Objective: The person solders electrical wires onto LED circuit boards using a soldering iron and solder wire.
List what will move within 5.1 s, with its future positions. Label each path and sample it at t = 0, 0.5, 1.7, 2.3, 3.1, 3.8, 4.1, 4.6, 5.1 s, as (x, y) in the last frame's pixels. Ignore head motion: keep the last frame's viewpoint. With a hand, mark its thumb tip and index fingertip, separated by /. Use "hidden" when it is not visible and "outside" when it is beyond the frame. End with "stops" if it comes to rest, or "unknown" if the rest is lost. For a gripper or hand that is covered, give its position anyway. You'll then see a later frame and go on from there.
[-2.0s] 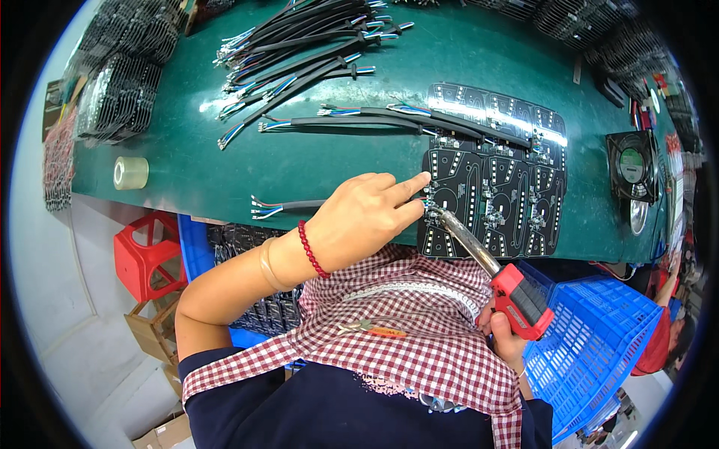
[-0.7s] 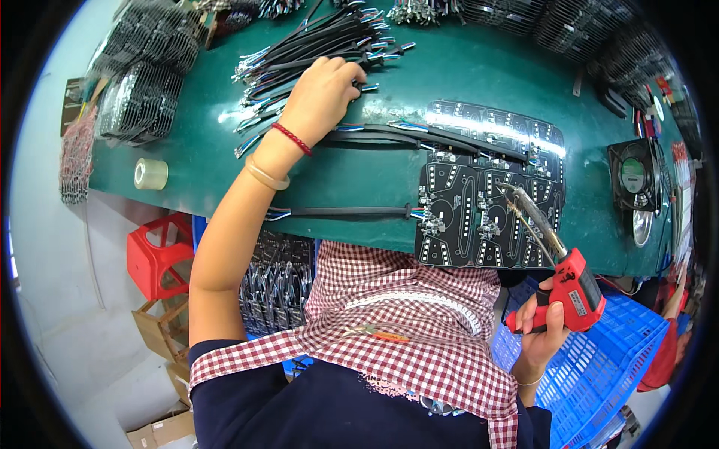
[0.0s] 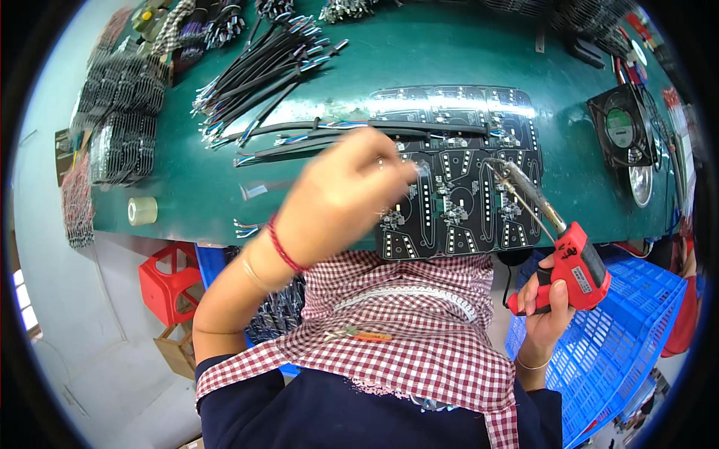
red soldering gun: (573, 249) (533, 272) (517, 280) (524, 278) (531, 276) (523, 281) (540, 275) (525, 278) (530, 272)
black sleeved wire cable: (286, 185) (332, 210) (336, 209) (339, 202) (340, 206) (342, 210) stops
left hand: (390, 184)/(409, 171) (406, 219)/(437, 204) (404, 220)/(434, 205) (407, 217)/(435, 205) (407, 221)/(433, 205) (413, 223)/(436, 205) stops
right hand: (561, 279)/(547, 259) (523, 301)/(516, 282) (498, 310)/(503, 303) (503, 310)/(505, 305) (518, 309)/(517, 287) (506, 311)/(509, 304) (520, 310)/(521, 301) (509, 307)/(513, 300) (518, 303)/(516, 282)

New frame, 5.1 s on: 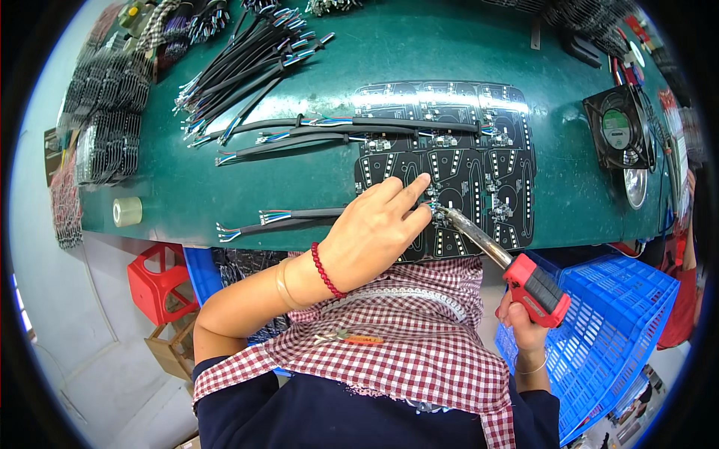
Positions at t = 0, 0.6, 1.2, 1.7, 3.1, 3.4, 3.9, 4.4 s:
red soldering gun: (521, 274) (534, 272) (529, 264) (537, 256) (590, 246) (557, 212) (558, 212) (578, 214)
black sleeved wire cable: (331, 212) (332, 215) (333, 214) (334, 213) (355, 208) stops
left hand: (402, 224)/(424, 207) (401, 225)/(423, 207) (404, 225)/(423, 208) (404, 224)/(424, 206) (365, 112)/(396, 94) (468, 266)/(497, 258) (475, 279)/(502, 270) (486, 277)/(507, 266)
right hand: (509, 305)/(507, 284) (522, 306)/(520, 281) (520, 298)/(516, 283) (528, 293)/(522, 279) (580, 277)/(565, 258) (516, 262)/(525, 226) (512, 270)/(523, 231) (528, 277)/(534, 228)

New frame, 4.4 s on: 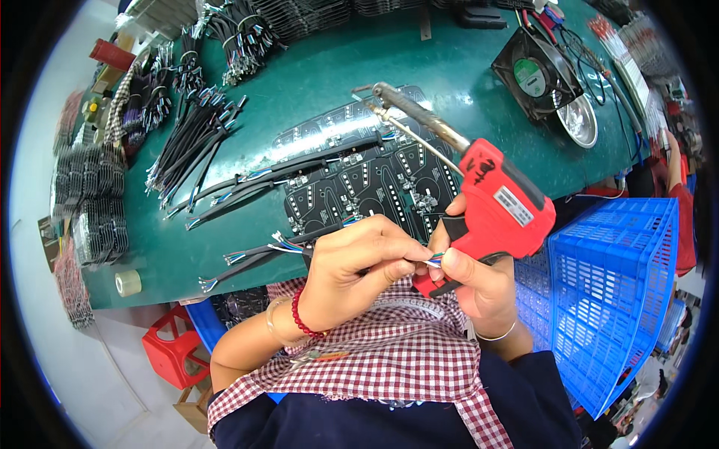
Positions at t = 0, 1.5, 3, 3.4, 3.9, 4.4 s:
red soldering gun: (488, 177) (519, 241) (508, 250) stops
black sleeved wire cable: (308, 251) (316, 201) (318, 209) (319, 217) (320, 221) hidden
left hand: (410, 268)/(424, 252) (389, 216)/(406, 199) (386, 218)/(406, 199) (389, 224)/(406, 201) (390, 225)/(406, 201) unknown
right hand: (447, 257)/(447, 209) (514, 273)/(507, 257) (500, 284)/(499, 266) (498, 283)/(497, 269) (503, 284)/(501, 271) (504, 282)/(501, 273)

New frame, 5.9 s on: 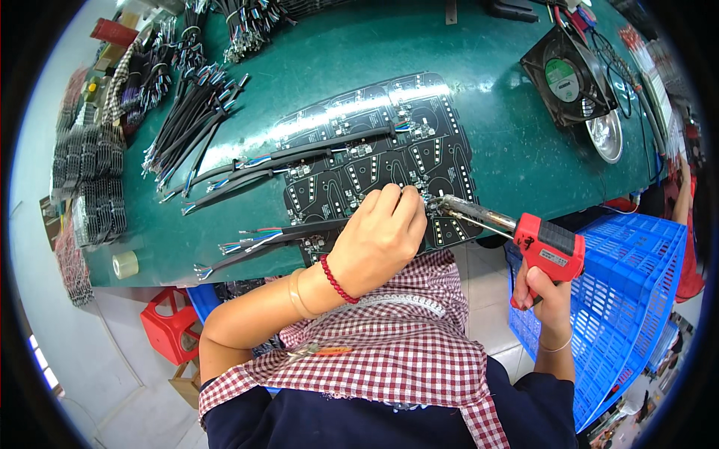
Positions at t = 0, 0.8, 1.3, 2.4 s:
red soldering gun: (532, 236) (557, 227) (535, 233) (540, 227)
right hand: (529, 270)/(523, 276) (554, 263)/(539, 251) (535, 269)/(521, 261) (540, 265)/(527, 253)

